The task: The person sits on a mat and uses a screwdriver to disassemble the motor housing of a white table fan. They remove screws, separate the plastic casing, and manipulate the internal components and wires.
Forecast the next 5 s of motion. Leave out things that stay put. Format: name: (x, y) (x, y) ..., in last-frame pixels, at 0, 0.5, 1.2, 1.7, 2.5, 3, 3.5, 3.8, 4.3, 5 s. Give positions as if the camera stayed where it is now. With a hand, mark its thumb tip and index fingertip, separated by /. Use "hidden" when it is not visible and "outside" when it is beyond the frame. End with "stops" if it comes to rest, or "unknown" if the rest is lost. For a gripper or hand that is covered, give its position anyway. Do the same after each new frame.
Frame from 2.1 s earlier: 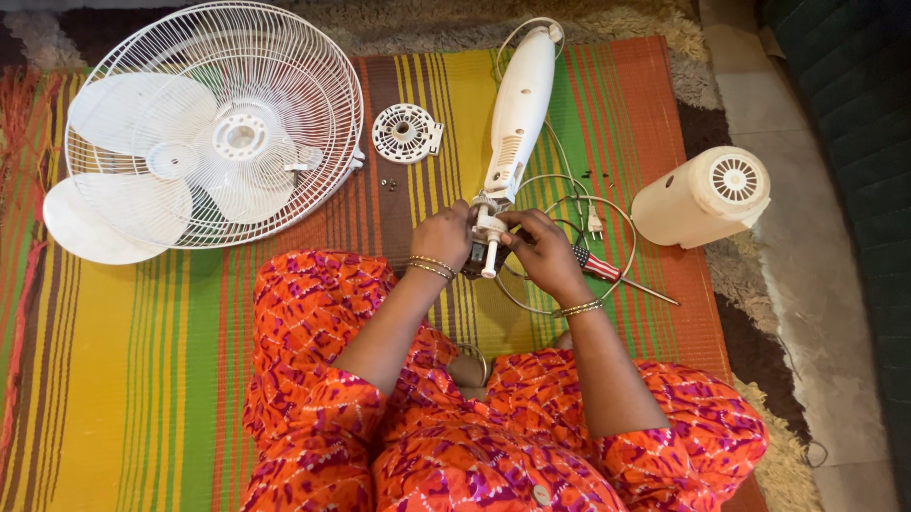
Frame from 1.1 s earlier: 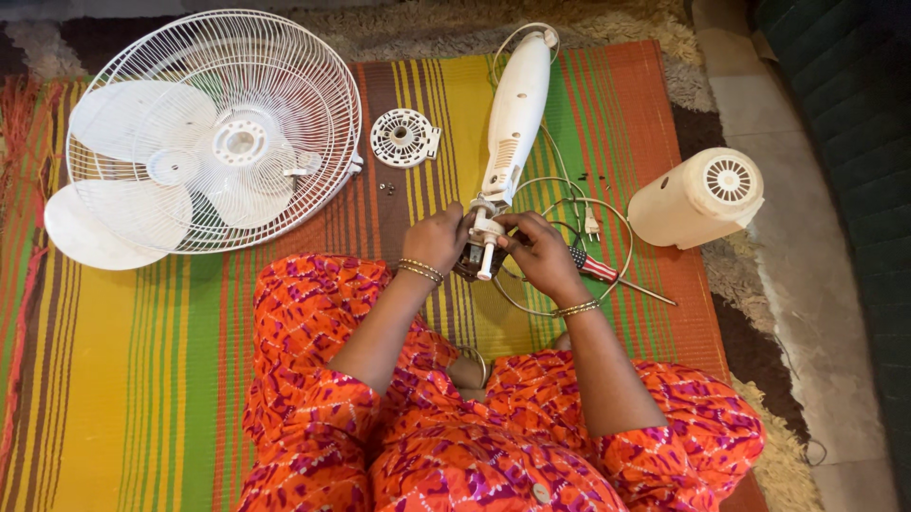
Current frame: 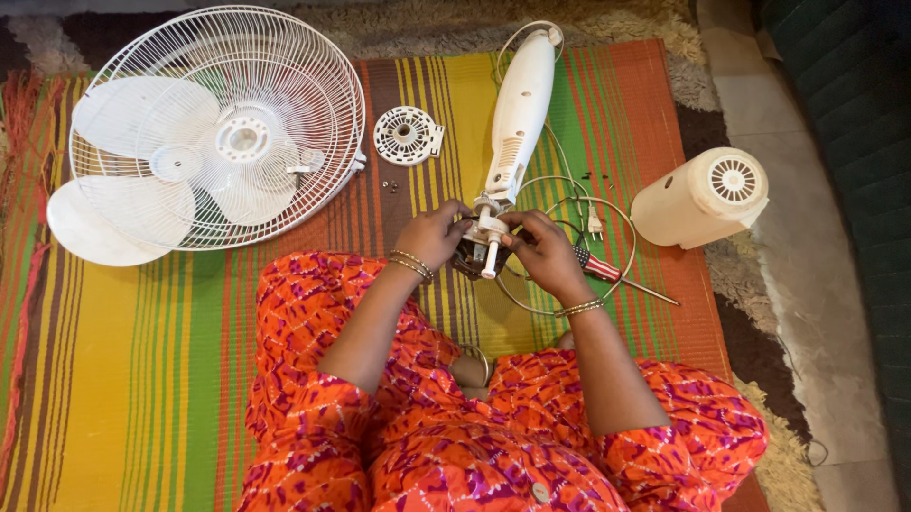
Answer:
left hand: (466, 224)/(462, 218) (471, 223)/(467, 217) (475, 216)/(463, 222) (467, 225)/(467, 222) (430, 198)/(430, 219) (462, 218)/(455, 234) (466, 239)/(450, 244) (465, 238)/(444, 244) stops
right hand: (502, 240)/(503, 221) (502, 239)/(502, 220) (501, 241)/(502, 223) (499, 241)/(500, 223) (501, 230)/(498, 214) (495, 233)/(499, 215) (504, 229)/(505, 218) (508, 226)/(509, 216) (483, 242)/(489, 218) (490, 235)/(493, 215)

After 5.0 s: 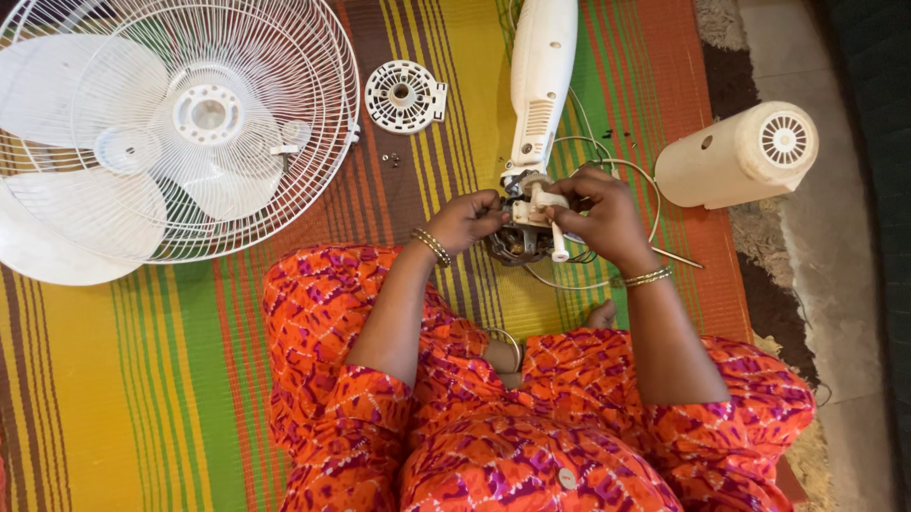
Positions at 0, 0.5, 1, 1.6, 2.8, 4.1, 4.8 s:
grey metal fan motor: (515, 235) (515, 233) (516, 232) (512, 226) hidden (492, 206) (497, 218)
white plastic gearbox with knob: (539, 210) (539, 209) (541, 209) (534, 200) (544, 226) (564, 190) (549, 219)
small black screw: (505, 210) (504, 209) (502, 208) hidden hidden (595, 122) (595, 122)
left hand: (509, 220)/(484, 225) (506, 220)/(481, 223) (508, 219)/(487, 225) (444, 176)/(452, 187) (624, 116)/(627, 111) (472, 220)/(460, 193) (470, 216)/(460, 215)
right hand: (549, 213)/(551, 190) (547, 210)/(550, 191) (554, 211)/(553, 193) (545, 198)/(547, 182) (550, 223)/(556, 199) (585, 189)/(578, 177) (553, 223)/(555, 205)

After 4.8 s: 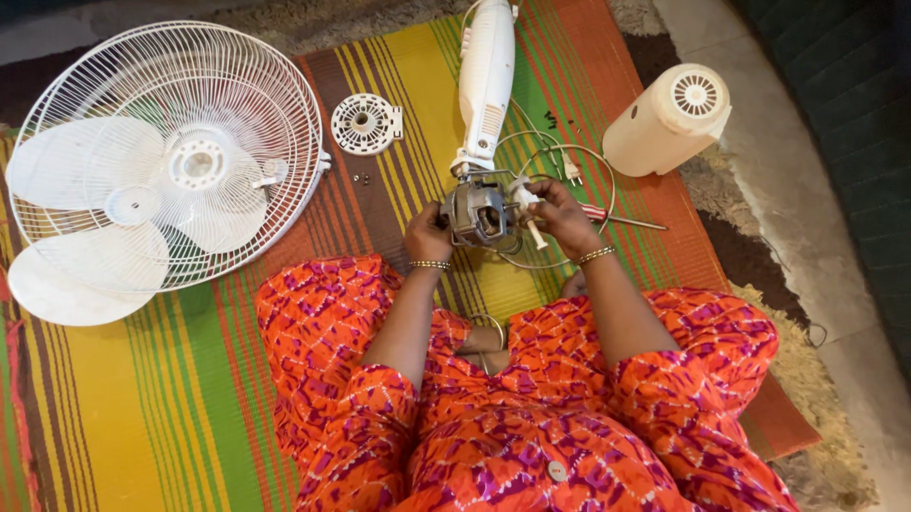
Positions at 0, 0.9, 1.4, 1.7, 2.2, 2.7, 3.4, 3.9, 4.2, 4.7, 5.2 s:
grey metal fan motor: (477, 212) (482, 220) (482, 225) (482, 224) (483, 224) (484, 223) (492, 227) (487, 232) stops
white plastic gearbox with knob: (525, 203) (521, 209) (526, 217) (523, 217) (527, 210) (523, 210) (536, 205) (531, 207) (531, 212) (527, 225) (525, 217)
left hand: (451, 215)/(443, 215) (453, 227)/(451, 213) (450, 233)/(453, 213) (451, 235)/(453, 213) (454, 233)/(455, 215) (461, 228)/(457, 217) (451, 231)/(457, 225) (450, 236)/(453, 217) (453, 236)/(456, 224) stops
right hand: (527, 204)/(527, 188) (537, 193)/(534, 185) (515, 210)/(515, 199) (513, 202)/(516, 197) (559, 177)/(572, 154) (530, 222)/(524, 182) (547, 219)/(538, 177) (523, 224)/(530, 182) (531, 228)/(527, 183) (535, 239)/(529, 203) (535, 225)/(527, 196)

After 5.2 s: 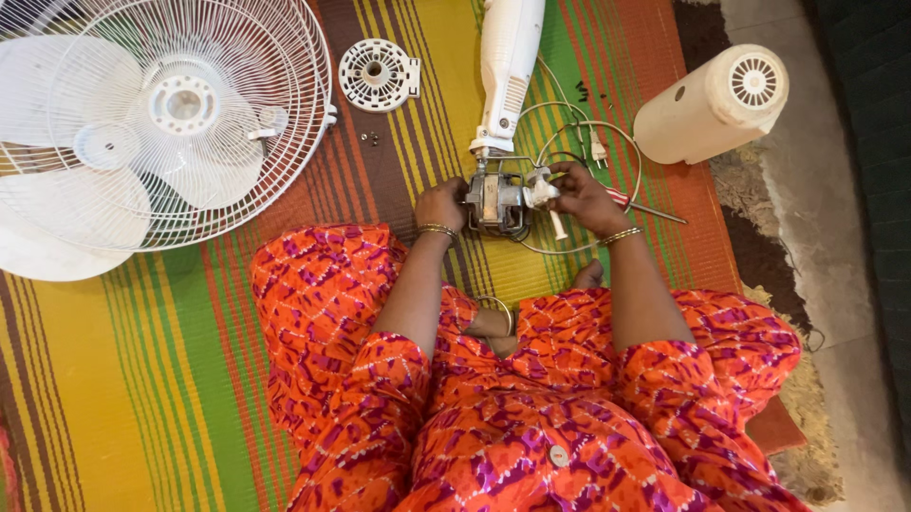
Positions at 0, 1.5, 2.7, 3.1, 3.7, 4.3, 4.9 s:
grey metal fan motor: (497, 203) (513, 174) (507, 178) (506, 177) (517, 198) (519, 201) (512, 195)
white plastic gearbox with knob: (541, 192) (573, 101) (567, 106) (573, 107) (578, 156) (574, 163) (563, 176)
long white fan stand column: (510, 53) (500, 22) (497, 25) (496, 24) (508, 43) (506, 50) (501, 43)
left hand: (467, 207)/(465, 194) (493, 189)/(492, 176) (493, 192)/(490, 178) (493, 191)/(489, 181) (480, 208)/(482, 191) (487, 211)/(485, 194) (476, 204)/(476, 189)
right hand: (550, 202)/(546, 169) (551, 160)/(569, 142) (540, 194)/(543, 156) (550, 188)/(547, 154) (579, 185)/(558, 178) (590, 196)/(562, 187) (562, 210)/(549, 167)

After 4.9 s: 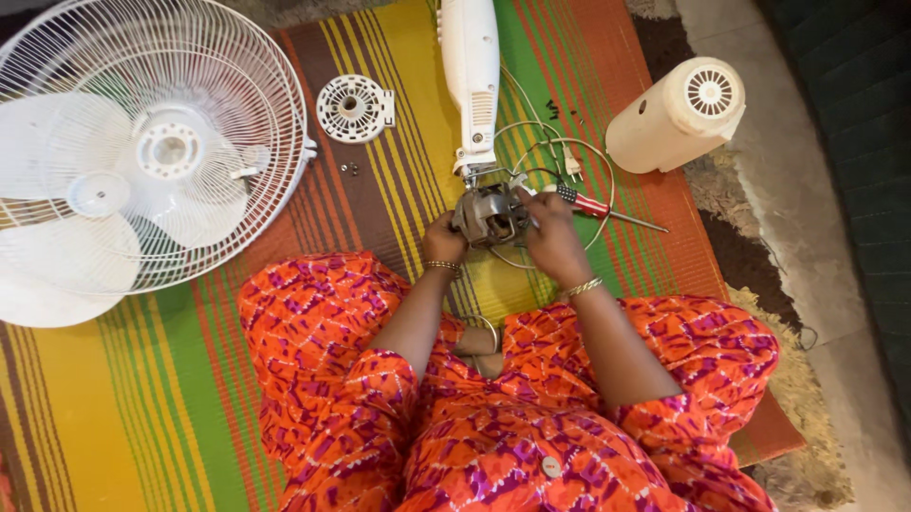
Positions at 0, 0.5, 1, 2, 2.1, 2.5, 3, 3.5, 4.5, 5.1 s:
grey metal fan motor: (490, 216) (464, 205) (473, 209) (472, 206) (472, 207) stops
long white fan stand column: (471, 71) (443, 61) (450, 61) (457, 64) (459, 65) (456, 67) (449, 69) stops
left hand: (459, 227)/(458, 212) (441, 197)/(458, 183) (474, 213)/(474, 202) (495, 231)/(467, 192) (489, 241)/(458, 196) (486, 240)/(435, 174) (482, 245)/(450, 183) (483, 246)/(452, 190) stops
right hand: (534, 228)/(517, 188) (517, 227)/(490, 185) (513, 212)/(479, 177) (503, 229)/(484, 187) (504, 228)/(485, 188) (504, 228)/(482, 186) (495, 233)/(476, 197) (501, 229)/(477, 201) (513, 214)/(484, 188) (507, 220)/(484, 182)

